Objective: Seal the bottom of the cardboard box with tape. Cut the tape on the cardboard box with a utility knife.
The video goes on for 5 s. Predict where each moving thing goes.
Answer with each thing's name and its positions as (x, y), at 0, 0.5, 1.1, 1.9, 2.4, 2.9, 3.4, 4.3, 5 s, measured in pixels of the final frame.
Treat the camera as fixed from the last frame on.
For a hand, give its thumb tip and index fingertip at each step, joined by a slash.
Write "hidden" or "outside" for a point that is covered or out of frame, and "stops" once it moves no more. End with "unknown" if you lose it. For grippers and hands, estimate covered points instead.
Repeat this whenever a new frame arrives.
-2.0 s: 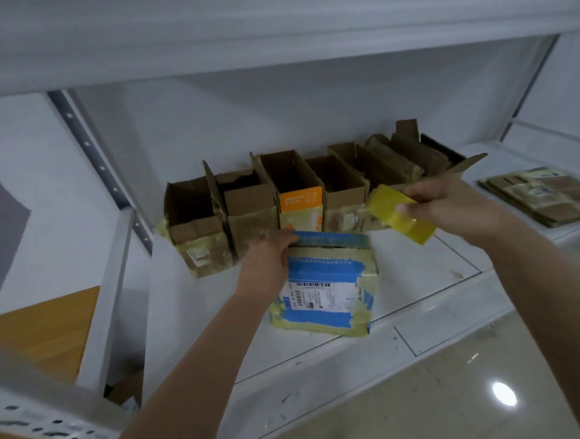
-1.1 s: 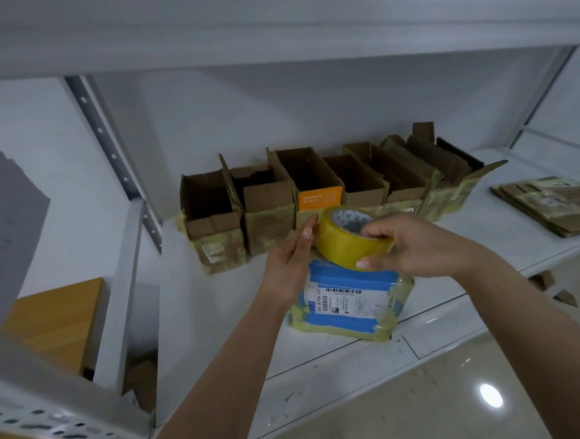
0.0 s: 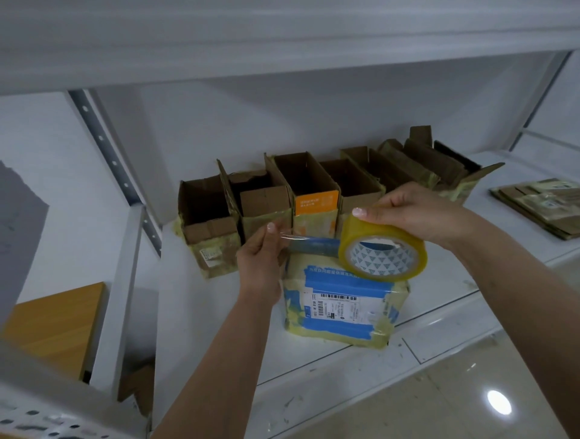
blue taped cardboard box: (343, 295) (343, 295) (341, 293) (353, 299) (349, 293) (350, 293) (341, 296) (330, 306) (342, 310)
yellowish packing tape roll: (382, 249) (365, 248) (364, 248) (361, 242) (474, 269) (437, 308) (437, 312) (423, 330) (463, 344)
yellow utility knife: hidden hidden (250, 312) hidden hidden hidden (252, 320) (397, 255) (420, 292)
left hand: (273, 227)/(288, 226) (249, 239)/(251, 237) (282, 275)/(298, 274) (367, 285)/(337, 222) (353, 302)/(333, 228) (356, 295)/(334, 227) (248, 332)/(242, 328) (385, 252)/(385, 281) (413, 280)/(390, 296)
right hand: (356, 210)/(358, 230) (321, 210)/(338, 224) (327, 202)/(333, 214) (385, 213)/(364, 230) (411, 232)/(448, 242) (397, 261)/(427, 285) (398, 263)/(421, 288) (411, 299)/(402, 295) (429, 292)/(421, 298)

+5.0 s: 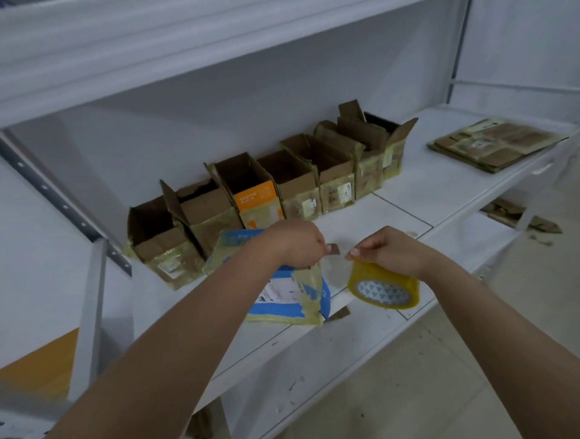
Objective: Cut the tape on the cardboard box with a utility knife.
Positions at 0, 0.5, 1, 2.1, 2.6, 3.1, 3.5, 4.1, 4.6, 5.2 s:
blue taped cardboard box: (276, 282) (275, 282) (267, 270) (250, 270) (250, 270) (250, 270) (250, 270) (250, 270) (264, 273) (268, 262)
yellowish packing tape roll: (383, 284) (380, 292) (379, 281) (333, 261) (350, 270) (341, 285) (329, 303) (324, 301) (340, 317) (354, 307)
yellow utility knife: (330, 249) (307, 217) hidden (272, 215) (187, 250) (185, 270) (219, 286) (239, 218) (290, 226) (296, 265)
left hand: (329, 241)/(314, 260) (312, 226)/(304, 238) (311, 248)/(305, 227) (296, 209)/(284, 230) (215, 245)/(205, 263) (211, 263)/(201, 280) (232, 280)/(236, 297) (241, 219)/(252, 241) (290, 225)/(290, 251) (294, 257)/(277, 273)
right hand: (349, 248)/(345, 255) (349, 252)/(343, 260) (358, 238)/(350, 249) (305, 221)/(310, 216) (300, 237)/(314, 238) (291, 250)/(309, 256) (295, 265)/(306, 273) (298, 263)/(298, 270) (302, 289)/(307, 284) (319, 269)/(313, 279)

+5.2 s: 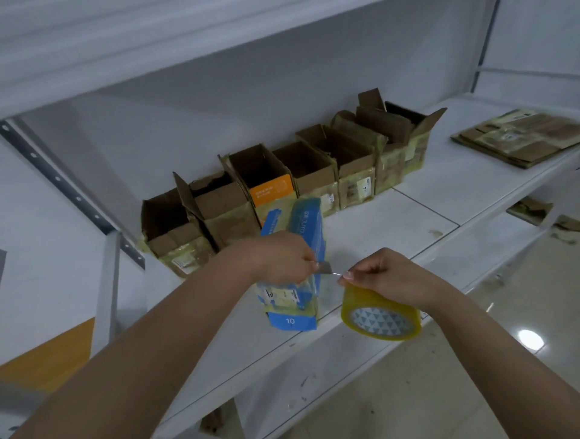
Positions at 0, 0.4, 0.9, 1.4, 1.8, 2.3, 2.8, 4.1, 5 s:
blue taped cardboard box: (292, 264) (296, 262) (298, 266) (301, 270) (305, 263) (307, 271) (291, 268) (282, 268) (282, 268)
yellowish packing tape roll: (381, 313) (381, 322) (382, 327) (389, 312) (400, 275) (402, 265) (385, 272) (377, 271) (355, 289)
yellow utility knife: (322, 268) (327, 273) (315, 241) (306, 238) (299, 235) (322, 243) (281, 266) (207, 284) (250, 297)
left hand: (317, 258)/(299, 275) (312, 269)/(304, 278) (322, 259)/(305, 259) (339, 240)/(295, 213) (297, 254)/(310, 216) (354, 268)/(324, 227) (282, 286)/(301, 241) (229, 268)/(222, 292) (253, 290)/(262, 308)
right hand: (342, 271)/(337, 281) (340, 270)/(343, 285) (345, 277)/(351, 293) (360, 258)/(354, 271) (385, 220)/(377, 230) (391, 210)/(381, 218) (363, 218)/(354, 228) (317, 244)/(336, 244) (314, 257)/(328, 263)

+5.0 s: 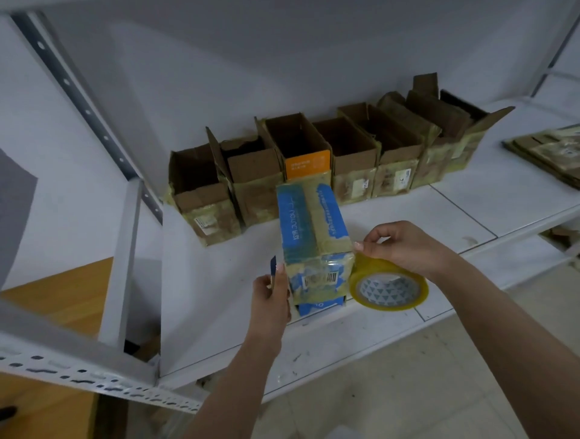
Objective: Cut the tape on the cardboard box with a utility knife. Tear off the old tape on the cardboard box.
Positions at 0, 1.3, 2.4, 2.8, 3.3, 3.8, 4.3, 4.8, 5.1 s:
yellowish packing tape roll: (388, 283) (428, 285) (432, 314) (436, 302) (437, 277) (419, 224) (378, 235) (392, 247) (392, 247)
yellow utility knife: (273, 271) (377, 235) (355, 221) (373, 224) (403, 214) (390, 219) (239, 231) (238, 269) (237, 290)
left hand: (279, 264)/(282, 283) (369, 230)/(353, 255) (363, 240)/(344, 241) (346, 248)/(345, 240) (448, 232)/(416, 233) (420, 220)/(419, 232) (246, 235)/(251, 233) (259, 228)/(261, 219) (314, 263)/(312, 238)
right hand: (350, 242)/(362, 251) (388, 243)/(383, 252) (401, 267)/(401, 278) (410, 248)/(405, 258) (421, 219)/(407, 222) (417, 203)/(412, 191) (383, 235)/(379, 223) (358, 208)/(355, 202) (327, 252)/(325, 237)

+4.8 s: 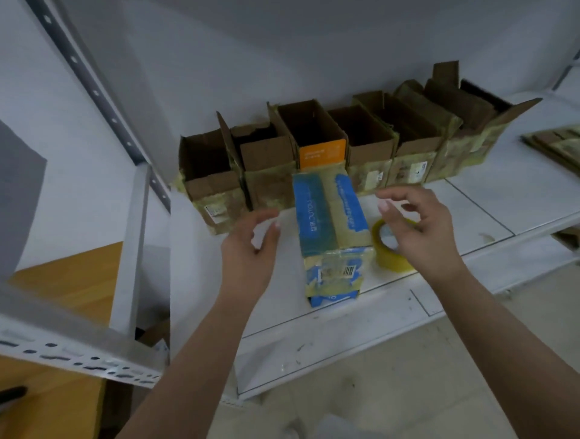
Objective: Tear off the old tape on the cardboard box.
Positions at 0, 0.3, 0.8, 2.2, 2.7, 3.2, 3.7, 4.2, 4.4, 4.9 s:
blue taped cardboard box: (332, 235) (327, 235) (329, 241) (333, 242) (332, 240) (342, 266) (343, 271) (359, 271) stops
yellow utility knife: (250, 259) (249, 280) stops
left hand: (275, 219)/(277, 210) (332, 257)/(330, 230) (323, 256)/(323, 238) (314, 262)/(307, 239) (298, 250)/(299, 224) (316, 213)/(324, 197) (321, 214)/(333, 207) (314, 192)/(329, 191) (326, 198)/(340, 196) (335, 210)/(352, 201)
right hand: (380, 201)/(377, 194) (345, 246)/(343, 230) (347, 249)/(346, 231) (337, 254)/(337, 242) (342, 254)/(344, 214) (348, 222)/(354, 194) (360, 215)/(349, 199) (416, 187)/(369, 176) (401, 196)/(375, 185) (386, 216)/(373, 197)

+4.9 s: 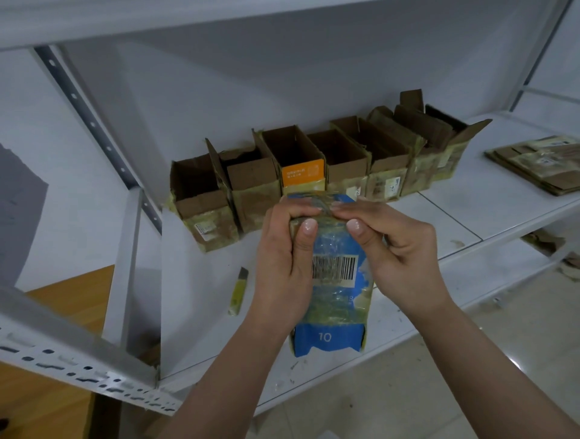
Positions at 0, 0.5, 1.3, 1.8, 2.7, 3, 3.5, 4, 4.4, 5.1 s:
blue taped cardboard box: (332, 270) (329, 250) (323, 228) (310, 250) (312, 251) (311, 249) (315, 251) (316, 251) (317, 274) (318, 262)
left hand: (305, 216)/(318, 208) (299, 205)/(312, 193) (265, 206)/(273, 200) (294, 246)/(289, 225) (307, 263)/(309, 251) (319, 262)/(316, 245) (303, 265)/(297, 247) (293, 264)/(296, 247) (277, 210)/(290, 184) (296, 203)/(304, 195)
right hand: (349, 219)/(338, 205) (326, 215)/(323, 198) (314, 220)/(357, 189) (329, 237)/(328, 222) (332, 260)/(326, 246) (333, 264)/(329, 250) (340, 264)/(337, 247) (326, 267)/(332, 253) (329, 224)/(341, 214) (343, 207)/(340, 205)

